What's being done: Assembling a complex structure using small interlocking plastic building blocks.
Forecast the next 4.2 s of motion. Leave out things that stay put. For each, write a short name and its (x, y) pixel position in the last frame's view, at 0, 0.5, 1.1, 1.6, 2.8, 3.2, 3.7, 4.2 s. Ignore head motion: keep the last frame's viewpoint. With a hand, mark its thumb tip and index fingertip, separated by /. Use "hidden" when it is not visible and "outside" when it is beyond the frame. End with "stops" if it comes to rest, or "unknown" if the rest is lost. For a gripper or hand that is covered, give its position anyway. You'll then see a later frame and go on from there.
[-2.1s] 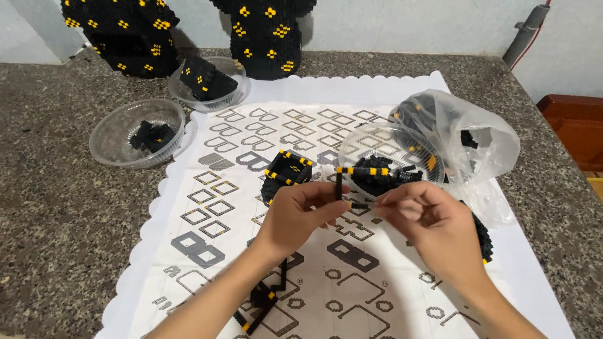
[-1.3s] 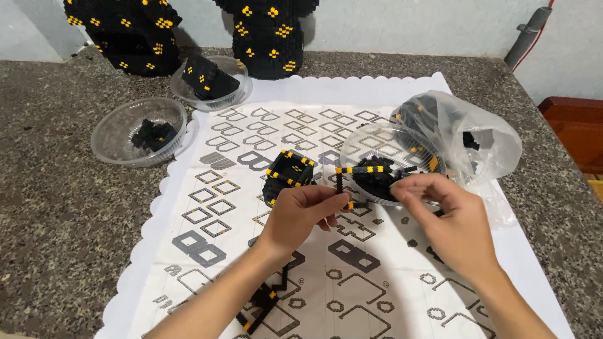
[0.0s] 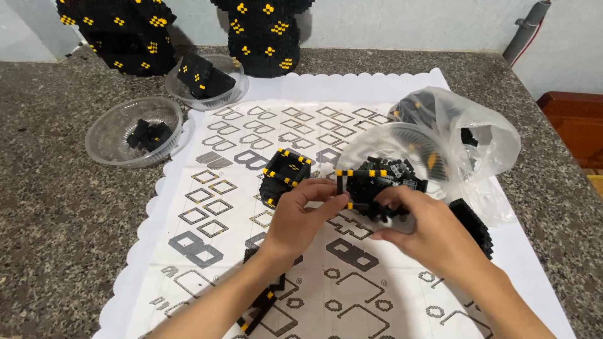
black and yellow brick frame: (354, 186) (368, 194) (367, 197) (367, 200) (371, 204) stops
left hand: (345, 198)/(345, 198) (356, 204)/(359, 200) (358, 206)/(355, 205) (357, 210)/(353, 210) (362, 215)/(358, 216) stops
right hand: (372, 240)/(379, 204) (371, 234)/(395, 163) (368, 232)/(400, 160) (362, 243)/(388, 153) (405, 190)/(397, 151) (398, 201)/(389, 153) (398, 201)/(376, 160) (404, 200)/(384, 161)

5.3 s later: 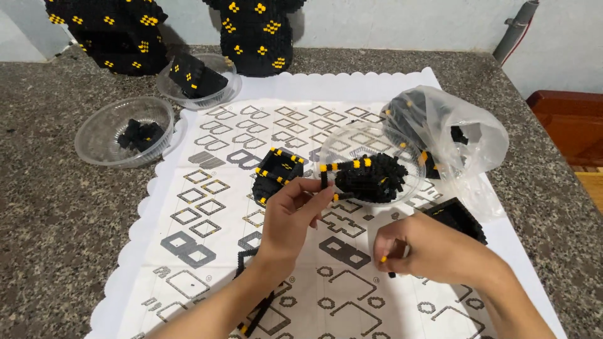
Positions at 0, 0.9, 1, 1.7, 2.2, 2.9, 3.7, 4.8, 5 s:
black and yellow brick frame: (339, 177) (340, 180) (338, 178) (333, 173) (333, 174) (345, 186) (348, 198) stops
tiny yellow brick: (383, 259) hidden hidden (387, 181) (384, 199) (379, 228) (371, 217) (367, 227) (366, 229)
left hand: (331, 192)/(328, 194) (330, 190)/(333, 190) (329, 188)/(331, 190) (324, 185)/(324, 189) (322, 184)/(323, 185) (334, 195)/(338, 194) (351, 222)/(344, 192) (354, 223)/(349, 196) (355, 224)/(350, 200)
right hand: (390, 263)/(380, 272) (365, 261)/(365, 268) (363, 262)/(361, 268) (404, 222)/(396, 184) (409, 199)/(399, 185) (377, 236)/(369, 226) (377, 227)/(374, 217) (367, 237)/(376, 221) (367, 237)/(375, 220)

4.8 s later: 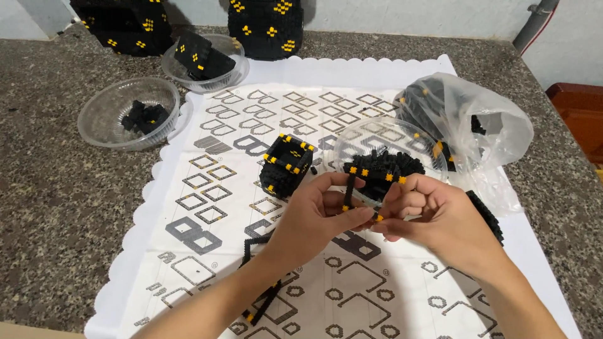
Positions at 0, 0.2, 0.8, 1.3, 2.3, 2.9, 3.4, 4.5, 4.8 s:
black and yellow brick frame: (365, 188) (365, 190) (365, 192) (365, 196) (357, 222) stops
small translucent white brick tool: hidden hidden hidden hidden (329, 179) (366, 219) (373, 222) (371, 221) (363, 201)
left hand: (367, 213)/(362, 185) (368, 214)/(362, 189) (369, 216)/(364, 190) (369, 219)/(364, 193) (323, 205)/(329, 184) (358, 223)/(356, 225) (364, 225)/(354, 230) (361, 228)/(357, 232) (355, 208)/(351, 212)
right hand: (379, 228)/(389, 212) (378, 228)/(388, 210) (380, 230)/(391, 199) (378, 233)/(389, 193) (365, 242)/(351, 202) (384, 235)/(380, 228) (390, 238)/(385, 240) (383, 231)/(380, 222) (378, 248)/(377, 231)

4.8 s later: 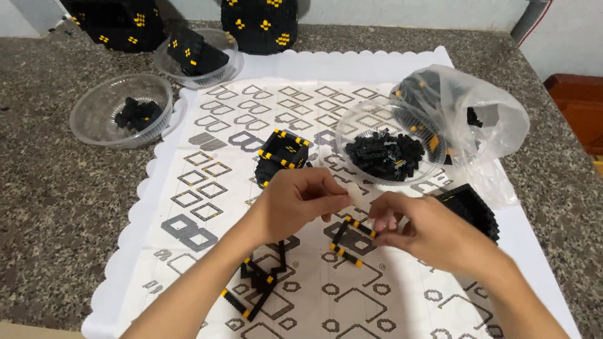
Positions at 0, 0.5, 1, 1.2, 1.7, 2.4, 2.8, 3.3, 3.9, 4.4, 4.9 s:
black and yellow brick frame: (351, 239) (352, 235) (347, 230) (346, 224) (349, 220) stops
clear plastic bag of bricks: (463, 118) (463, 118) (463, 118) (463, 118) (463, 118) (463, 118) (463, 118) (457, 108) (469, 93) (469, 103) (465, 109)
small translucent white brick tool: (358, 196) (354, 210) (352, 203) (351, 200) (348, 193) (357, 233) (329, 184) (331, 199) hidden hidden hidden
left hand: (350, 203)/(346, 208) (350, 209)/(347, 212) (350, 202)/(346, 207) (340, 200)/(335, 206) (342, 193)/(338, 203) (352, 231)/(351, 228) (322, 189)/(325, 186) (325, 190)/(321, 192) stops
right hand: (375, 243)/(374, 226) (378, 215)/(374, 200) (373, 215)/(369, 211) (377, 210)/(374, 210) (384, 209)/(379, 204) (384, 209)/(378, 201) (382, 213)/(375, 203) (501, 123)/(482, 129) (471, 68)/(447, 101) (424, 100)/(417, 101) (440, 103)/(419, 103)

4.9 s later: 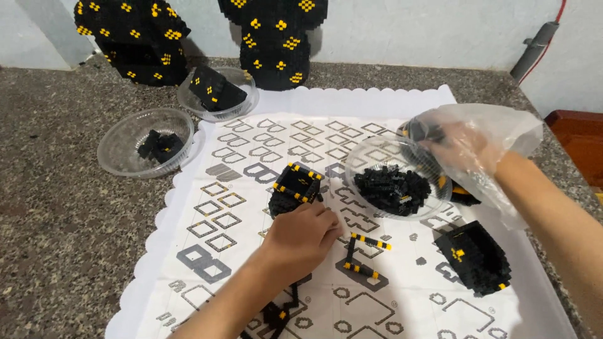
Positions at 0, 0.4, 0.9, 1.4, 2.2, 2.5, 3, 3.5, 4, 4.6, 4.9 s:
black and yellow brick frame: (362, 254) (362, 254) (362, 254) (362, 254) (362, 254) (362, 254) (362, 254) (362, 254) (362, 255) (360, 245) (371, 245)
clear plastic bag of bricks: (471, 149) (479, 153) (479, 143) (481, 159) (491, 153) stops
tiny yellow brick: hidden hidden hidden hidden hidden (383, 170) (386, 185) (389, 205) (374, 244) (377, 254) (384, 252)
handful of black bricks: hidden (443, 137) (511, 145) (498, 125) (405, 196) stops
left hand: (339, 227)/(334, 230) (340, 227)/(334, 232) (340, 230)/(333, 233) (340, 231)/(336, 232) (358, 239)/(368, 203) (358, 238)/(364, 207) (358, 240)/(365, 207) (354, 239)/(356, 219) (355, 276)/(348, 265) (368, 265)/(358, 257) (373, 263)/(362, 250)
right hand: (447, 142)/(426, 142) (477, 173)/(428, 123) (482, 119)/(469, 142) (450, 104)/(456, 139) (367, 135)/(375, 161) (396, 166)/(382, 170) (389, 170)/(381, 170) (388, 195)/(382, 198) (389, 260)/(378, 254) (385, 254)/(380, 253) (392, 260)/(375, 256)

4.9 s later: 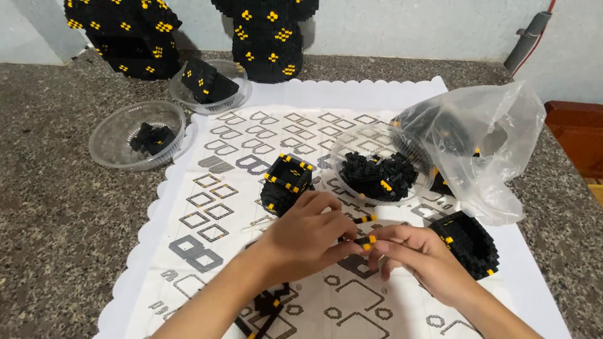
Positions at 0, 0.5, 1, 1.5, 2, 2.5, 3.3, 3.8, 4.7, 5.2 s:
black and yellow brick frame: (357, 231) (361, 218) (370, 213) (360, 206) (345, 191) (332, 184) (330, 181) stops
tiny yellow brick: (372, 239) (377, 239) (378, 232) (379, 228) (368, 242) stops
left hand: (358, 247)/(349, 236) (363, 240)/(355, 202) (367, 237)/(366, 228) (358, 226)/(357, 221) (343, 209)/(339, 205) (333, 205)/(331, 198) (331, 201)/(328, 198) (328, 198)/(326, 196) stops
right hand: (379, 246)/(363, 243) (376, 246)/(369, 243) (377, 242)/(367, 230) (380, 236)/(374, 231) (378, 236)/(376, 229) (392, 178)/(384, 153) (390, 154)/(376, 155) (401, 145)/(381, 154) (376, 196)/(371, 172) (393, 166)/(374, 167)

